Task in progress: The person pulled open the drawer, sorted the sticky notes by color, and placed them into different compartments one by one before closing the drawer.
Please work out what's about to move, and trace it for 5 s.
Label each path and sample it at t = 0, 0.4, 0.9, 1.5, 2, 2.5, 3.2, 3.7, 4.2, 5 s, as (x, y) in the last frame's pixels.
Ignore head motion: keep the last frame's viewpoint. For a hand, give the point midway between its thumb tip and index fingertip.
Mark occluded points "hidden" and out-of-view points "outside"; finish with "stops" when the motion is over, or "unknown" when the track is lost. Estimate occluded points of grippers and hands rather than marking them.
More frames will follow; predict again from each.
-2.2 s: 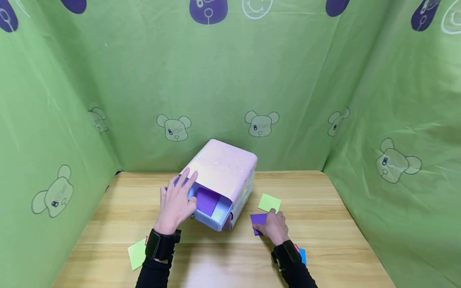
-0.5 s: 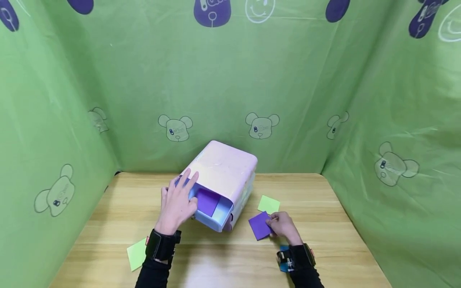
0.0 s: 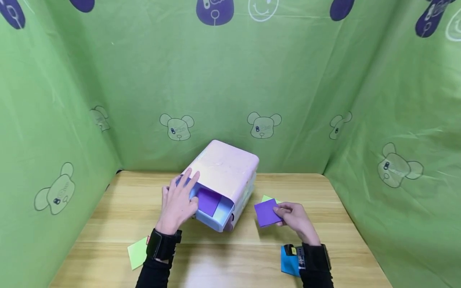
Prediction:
purple sticky note pad: (268, 213) (275, 197) (262, 188) (240, 185) (232, 183) (224, 183) (216, 188) (215, 189) (211, 197) (207, 201)
right hand: (286, 207) (293, 193) (281, 184) (261, 181) (253, 179) (246, 178) (236, 182) (234, 184) (229, 189) (222, 196)

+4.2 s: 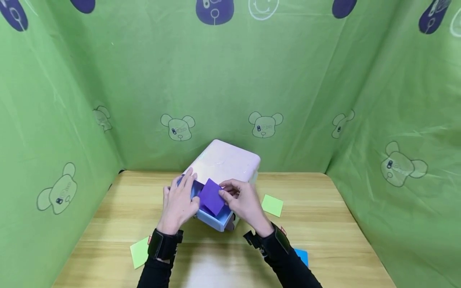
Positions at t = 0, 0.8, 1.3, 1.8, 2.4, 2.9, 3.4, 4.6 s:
right hand: (231, 190) (224, 196) (225, 196) (224, 197) (224, 199) (222, 202) stops

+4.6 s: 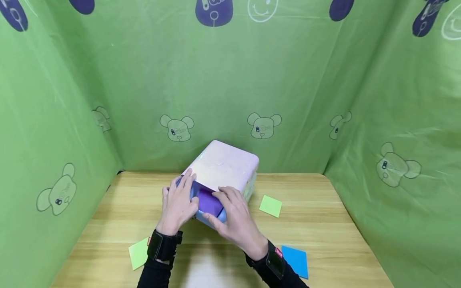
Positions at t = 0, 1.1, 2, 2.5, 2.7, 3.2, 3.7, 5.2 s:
light blue drawer: (207, 209) (207, 208) (208, 207) (209, 199) (209, 198) (209, 197) stops
left hand: (207, 185) (208, 186) (209, 184) (211, 179) (211, 178) (211, 175) stops
right hand: (220, 204) (223, 202) (224, 201) (227, 197) (229, 195) (232, 191) (235, 188) (237, 185)

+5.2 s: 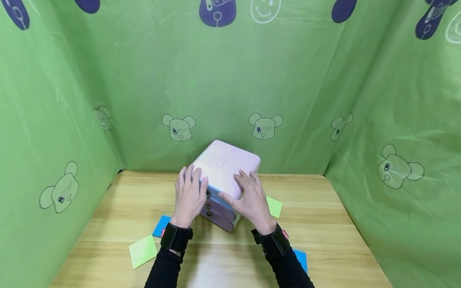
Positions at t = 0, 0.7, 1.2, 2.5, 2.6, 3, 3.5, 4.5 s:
purple drawer: (210, 206) (210, 206) (210, 206) (208, 204) (208, 205) (207, 206) (206, 209) (205, 215)
left hand: (214, 173) (214, 173) (211, 185) (221, 212) (221, 213) (221, 214) (217, 219) (210, 229)

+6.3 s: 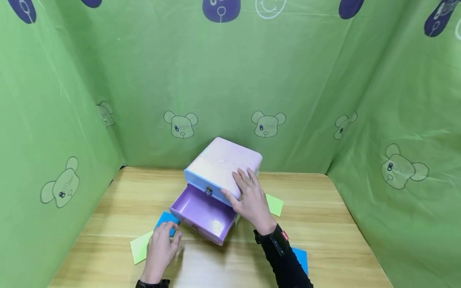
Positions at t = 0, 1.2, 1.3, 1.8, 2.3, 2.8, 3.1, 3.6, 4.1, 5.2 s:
blue sticky note pad: (167, 222) (172, 221) (173, 222) (172, 223) (173, 223) (167, 219) (162, 216) (154, 203) (156, 199) (178, 199)
left hand: (193, 230) (185, 219) (185, 219) (184, 220) (180, 214) (174, 208) (170, 206) (160, 198) (160, 194) (182, 192)

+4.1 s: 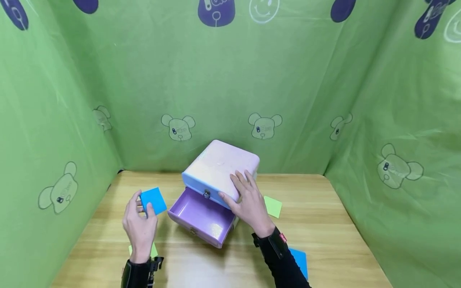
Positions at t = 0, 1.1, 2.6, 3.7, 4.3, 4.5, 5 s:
blue sticky note pad: (153, 202) (176, 202) (197, 211) (204, 212) (207, 218) (208, 219) (210, 220)
left hand: (158, 197) (180, 194) (204, 199) (211, 201) (215, 206) stops

